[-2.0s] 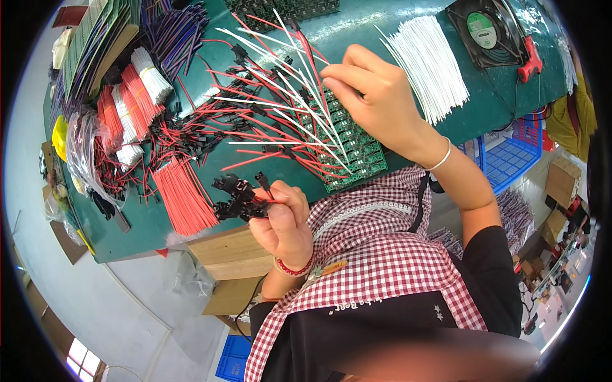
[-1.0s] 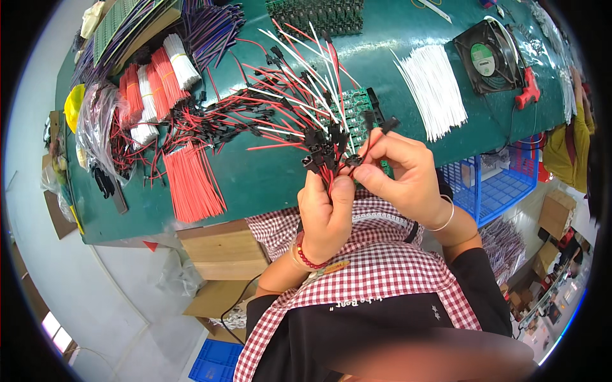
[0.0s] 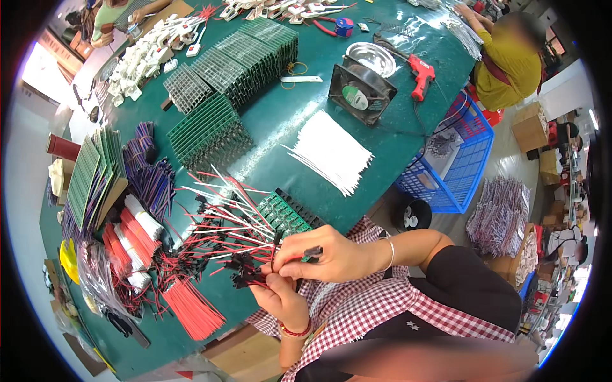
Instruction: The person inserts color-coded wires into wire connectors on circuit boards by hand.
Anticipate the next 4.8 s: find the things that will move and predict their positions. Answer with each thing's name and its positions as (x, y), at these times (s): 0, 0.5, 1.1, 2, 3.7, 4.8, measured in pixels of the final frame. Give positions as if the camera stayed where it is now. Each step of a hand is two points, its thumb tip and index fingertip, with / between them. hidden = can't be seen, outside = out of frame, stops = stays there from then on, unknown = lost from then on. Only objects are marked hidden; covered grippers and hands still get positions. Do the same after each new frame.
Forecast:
bunch of red-black connector wires: (251, 275) (241, 275) (242, 274) (226, 292) hidden (221, 293)
red-black wire with black plug: (292, 256) (304, 237) (283, 241) (296, 166) (252, 200) (251, 201)
left hand: (268, 271)/(267, 263) (261, 277)/(267, 270) (264, 273)/(269, 265) (247, 288)/(252, 281) unknown
right hand: (286, 272)/(281, 265) (287, 257)/(280, 252) (286, 251)/(284, 246) (285, 194)/(286, 195) (263, 208)/(263, 201) (261, 212)/(264, 203)

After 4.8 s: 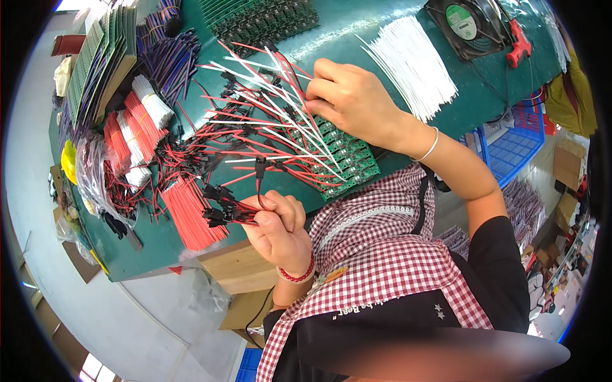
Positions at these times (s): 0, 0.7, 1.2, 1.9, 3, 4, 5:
bunch of red-black connector wires: (232, 209) (295, 173) (257, 187) (239, 200) (239, 200) (245, 199) (263, 186)
red-black wire with black plug: hidden (353, 127) (360, 79) (323, 89) (311, 98) (305, 96) hidden
left hand: (258, 214)/(270, 202) (318, 190)/(315, 171) (283, 192)/(286, 182) (266, 200)/(275, 191) (269, 201)/(276, 192) (274, 205)/(279, 189) (295, 192)/(283, 171)
right hand: (309, 109)/(317, 98) (330, 170)/(326, 165) (344, 122)/(345, 117) (325, 111)/(321, 102) (325, 111)/(322, 104) (319, 115)/(321, 105) (329, 129)/(334, 120)

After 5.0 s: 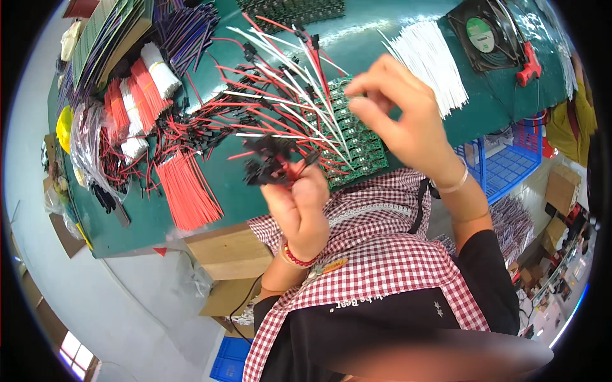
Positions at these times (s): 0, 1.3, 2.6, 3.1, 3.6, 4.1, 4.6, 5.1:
bunch of red-black connector wires: (274, 165) (262, 166) (261, 170) (271, 170) (302, 153) (298, 155) (264, 162) (266, 163)
red-black wire with black plug: hidden (370, 62) (324, 112) (325, 103) hidden hidden hidden hidden
red-black wire with black plug: hidden hidden hidden hidden (323, 146) (349, 128) (369, 96) (359, 99)
left hand: (306, 175)/(296, 152) (292, 183)/(300, 173) (289, 187)/(295, 177) (295, 184)/(305, 174) (316, 168)/(312, 147) (319, 172)/(314, 149) (289, 174)/(292, 164) (291, 177)/(297, 168)
right hand: (348, 116)/(353, 107) (363, 95)/(366, 91) (348, 109)/(343, 103) (338, 112)/(343, 105) (327, 171)/(332, 152) (335, 162)/(339, 156) (359, 113)/(356, 103) (354, 116)/(351, 109)

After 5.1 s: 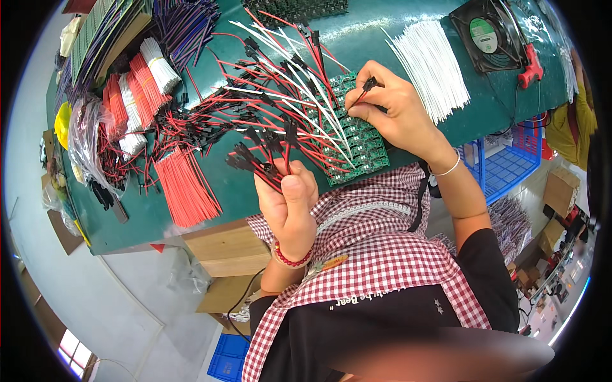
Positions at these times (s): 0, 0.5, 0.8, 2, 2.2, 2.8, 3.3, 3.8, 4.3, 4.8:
bunch of red-black connector wires: (265, 160) (274, 161) (279, 160) (284, 164) (261, 164) (267, 162) (269, 161) (284, 163) (316, 161) (278, 164)
red-black wire with black plug: (360, 96) (336, 99) (333, 103) hidden hidden hidden hidden hidden hidden hidden
red-black wire with black plug: hidden hidden hidden (409, 107) (378, 102) (372, 109) (361, 113) (336, 112) hidden hidden
red-black wire with black plug: hidden hidden hidden hidden hidden hidden hidden hidden (377, 165) (374, 111)
left hand: (291, 175)/(296, 166) (299, 178)/(304, 168) (300, 181)/(307, 169) (306, 173)/(301, 163) (289, 176)/(285, 167) (294, 182)/(291, 166) (295, 179)/(292, 167) (310, 181)/(308, 170) (332, 183)/(336, 169) (301, 184)/(312, 183)
right hand: (354, 113)/(351, 106) (345, 117)/(350, 111) (348, 116)/(355, 110) (366, 129)/(367, 124) (363, 117)/(360, 112) (361, 123)/(361, 115) (357, 126)/(365, 121) (348, 125)/(355, 120) (350, 185)/(346, 171) (363, 131)/(368, 125)

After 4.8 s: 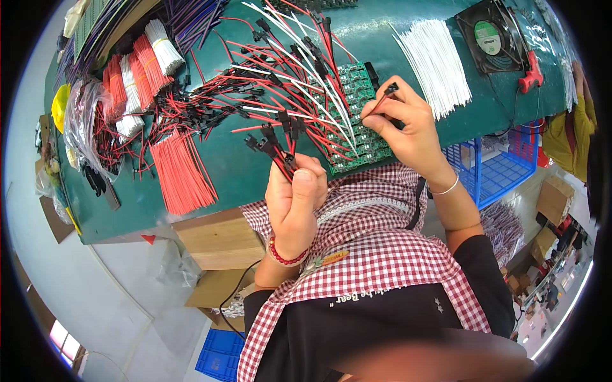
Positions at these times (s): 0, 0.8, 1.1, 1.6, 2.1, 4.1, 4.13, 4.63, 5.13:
bunch of red-black connector wires: (281, 148) (286, 148) (290, 147) (307, 147) (317, 151) hidden hidden (280, 156) (280, 156)
red-black wire with black plug: (379, 102) (368, 112) (354, 120) hidden hidden hidden hidden hidden hidden
red-black wire with black plug: hidden hidden hidden hidden (372, 139) (392, 129) stops
left hand: (304, 169)/(315, 169) (309, 168)/(319, 169) (311, 167)/(323, 168) (316, 169)/(332, 165) (325, 166)/(340, 169) unknown
right hand: (367, 121)/(372, 116) (362, 124)/(365, 117) (360, 126)/(363, 120) (362, 131)/(369, 113) (364, 145)/(367, 140) (368, 131)/(363, 124) (368, 131)/(363, 124) (369, 137)/(367, 130) (366, 135)/(372, 132)

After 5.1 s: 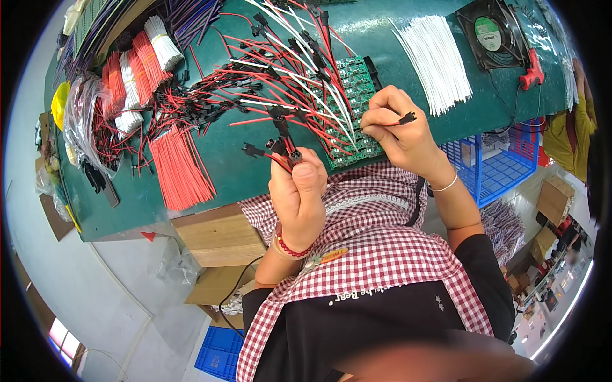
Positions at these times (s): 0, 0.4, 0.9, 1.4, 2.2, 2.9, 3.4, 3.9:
bunch of red-black connector wires: (279, 150) (283, 148) (301, 147) (298, 149) (302, 144) (334, 156) (341, 159) (329, 153)
red-black wire with black plug: (390, 124) (384, 133) (348, 110) (344, 113) (350, 115) hidden hidden hidden
red-black wire with black plug: hidden hidden hidden hidden hidden (352, 147) (389, 142) (427, 143)
left hand: (303, 161)/(314, 159) (306, 160)/(317, 158) (316, 162)/(328, 160) (313, 164)/(327, 162) (314, 159)/(328, 157) (341, 172)/(352, 183) (355, 171)/(350, 174) (344, 170)/(360, 182)
right hand: (366, 130)/(372, 127) (366, 132)/(374, 130) (357, 130)/(366, 127) (358, 128)/(361, 121) (361, 127)/(366, 121) (353, 158)/(360, 153) (368, 165)/(366, 161) (385, 146)/(384, 136)

